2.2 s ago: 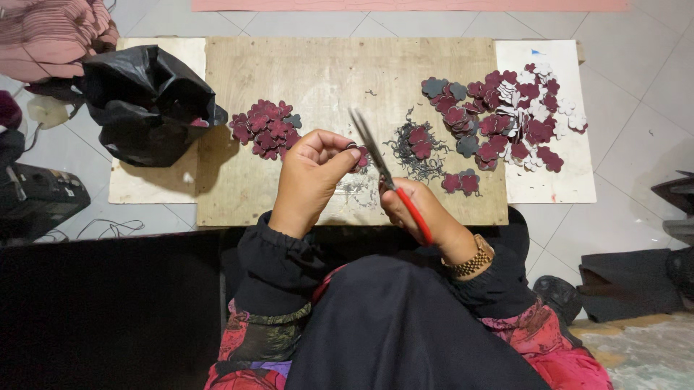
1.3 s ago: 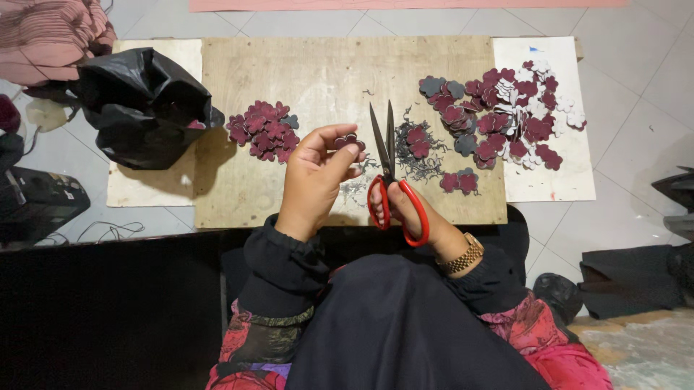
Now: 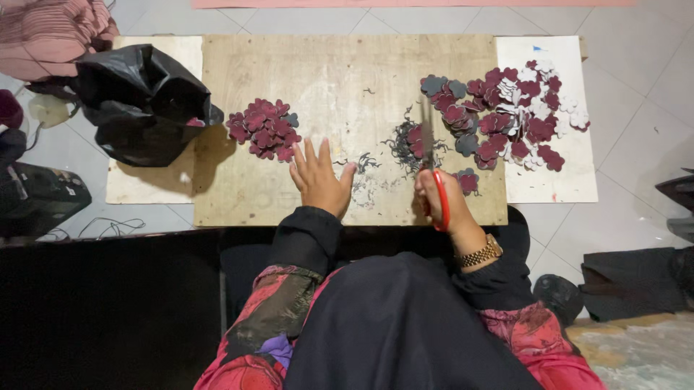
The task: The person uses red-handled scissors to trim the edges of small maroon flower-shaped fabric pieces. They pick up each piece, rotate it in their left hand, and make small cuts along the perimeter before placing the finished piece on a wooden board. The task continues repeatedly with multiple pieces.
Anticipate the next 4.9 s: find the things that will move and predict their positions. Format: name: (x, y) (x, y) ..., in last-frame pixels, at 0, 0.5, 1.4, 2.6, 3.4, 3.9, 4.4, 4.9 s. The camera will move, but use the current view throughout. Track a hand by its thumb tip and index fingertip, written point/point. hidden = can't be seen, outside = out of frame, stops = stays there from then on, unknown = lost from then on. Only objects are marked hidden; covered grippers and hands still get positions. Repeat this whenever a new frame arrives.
red-handled scissors: (430, 168) (460, 166) (451, 161) (442, 136) (396, 164) (393, 166) stops
maroon fabric flower: (415, 133) (415, 133) (407, 123) (385, 125) (373, 122) stops
left hand: (354, 159)/(325, 131) (428, 128)/(422, 114) (411, 109)/(406, 107) (383, 127)/(376, 115) (366, 128)/(361, 123) (372, 133)/(365, 130) stops
right hand: (421, 167)/(415, 186) (455, 157)/(436, 178) (433, 149)/(427, 167) (416, 129)/(427, 129) (387, 186)/(375, 173) (386, 187)/(376, 187) (390, 187)/(376, 188) (392, 183)/(385, 194)

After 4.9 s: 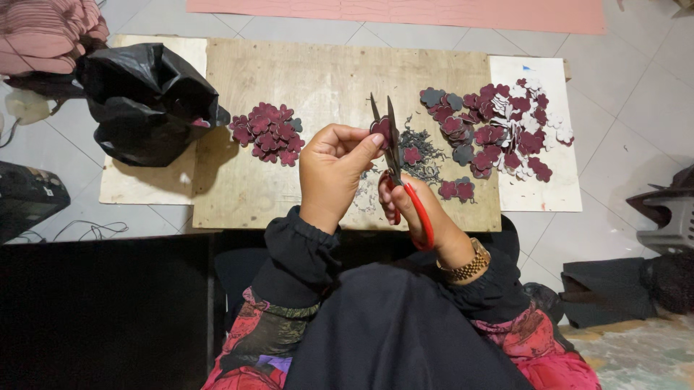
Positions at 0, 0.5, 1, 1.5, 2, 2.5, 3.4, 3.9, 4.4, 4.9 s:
maroon fabric flower: (382, 132) (382, 133) (390, 145) (394, 152) (397, 162) (395, 163) (384, 164) (382, 159) (380, 156) (379, 153)
left hand: (376, 139)/(369, 138) (376, 139)/(370, 138) (384, 149)/(380, 144) (388, 154)/(386, 149) (391, 160)/(389, 158) (389, 159)/(386, 160) (379, 155)/(380, 154) (377, 154)/(383, 145) (379, 152)/(376, 142) (377, 149)/(375, 138)
right hand: (397, 189)/(386, 200) (396, 188)/(387, 201) (404, 195)/(377, 195) (408, 195)/(380, 194) (405, 198)/(379, 197) (410, 194)/(385, 200) (403, 199)/(392, 206) (404, 197)/(383, 201) (400, 195)/(383, 201) (399, 192)/(387, 203)

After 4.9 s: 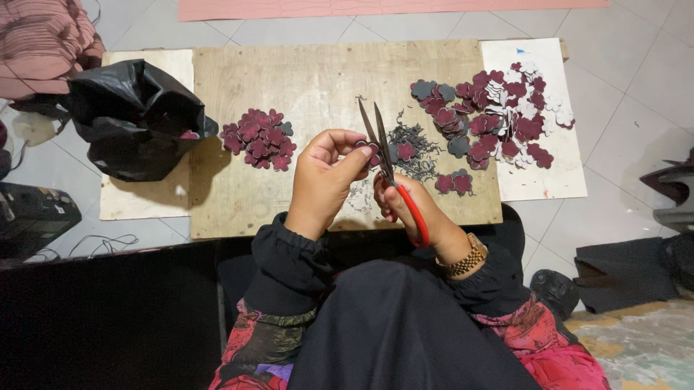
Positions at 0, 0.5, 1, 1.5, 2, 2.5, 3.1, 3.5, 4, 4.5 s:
maroon fabric flower: (369, 153) (357, 146) (353, 139) (350, 140) (356, 137) (364, 143) (363, 142) (364, 145) (369, 150) (379, 158)
left hand: (366, 149)/(363, 138) (361, 149)/(350, 124) (357, 146)/(347, 125) (350, 145)/(336, 120) (354, 147)/(343, 128) (365, 154)/(349, 128) (360, 152)/(339, 121) (359, 152)/(340, 123) (364, 154)/(359, 145) (376, 163)/(372, 158)

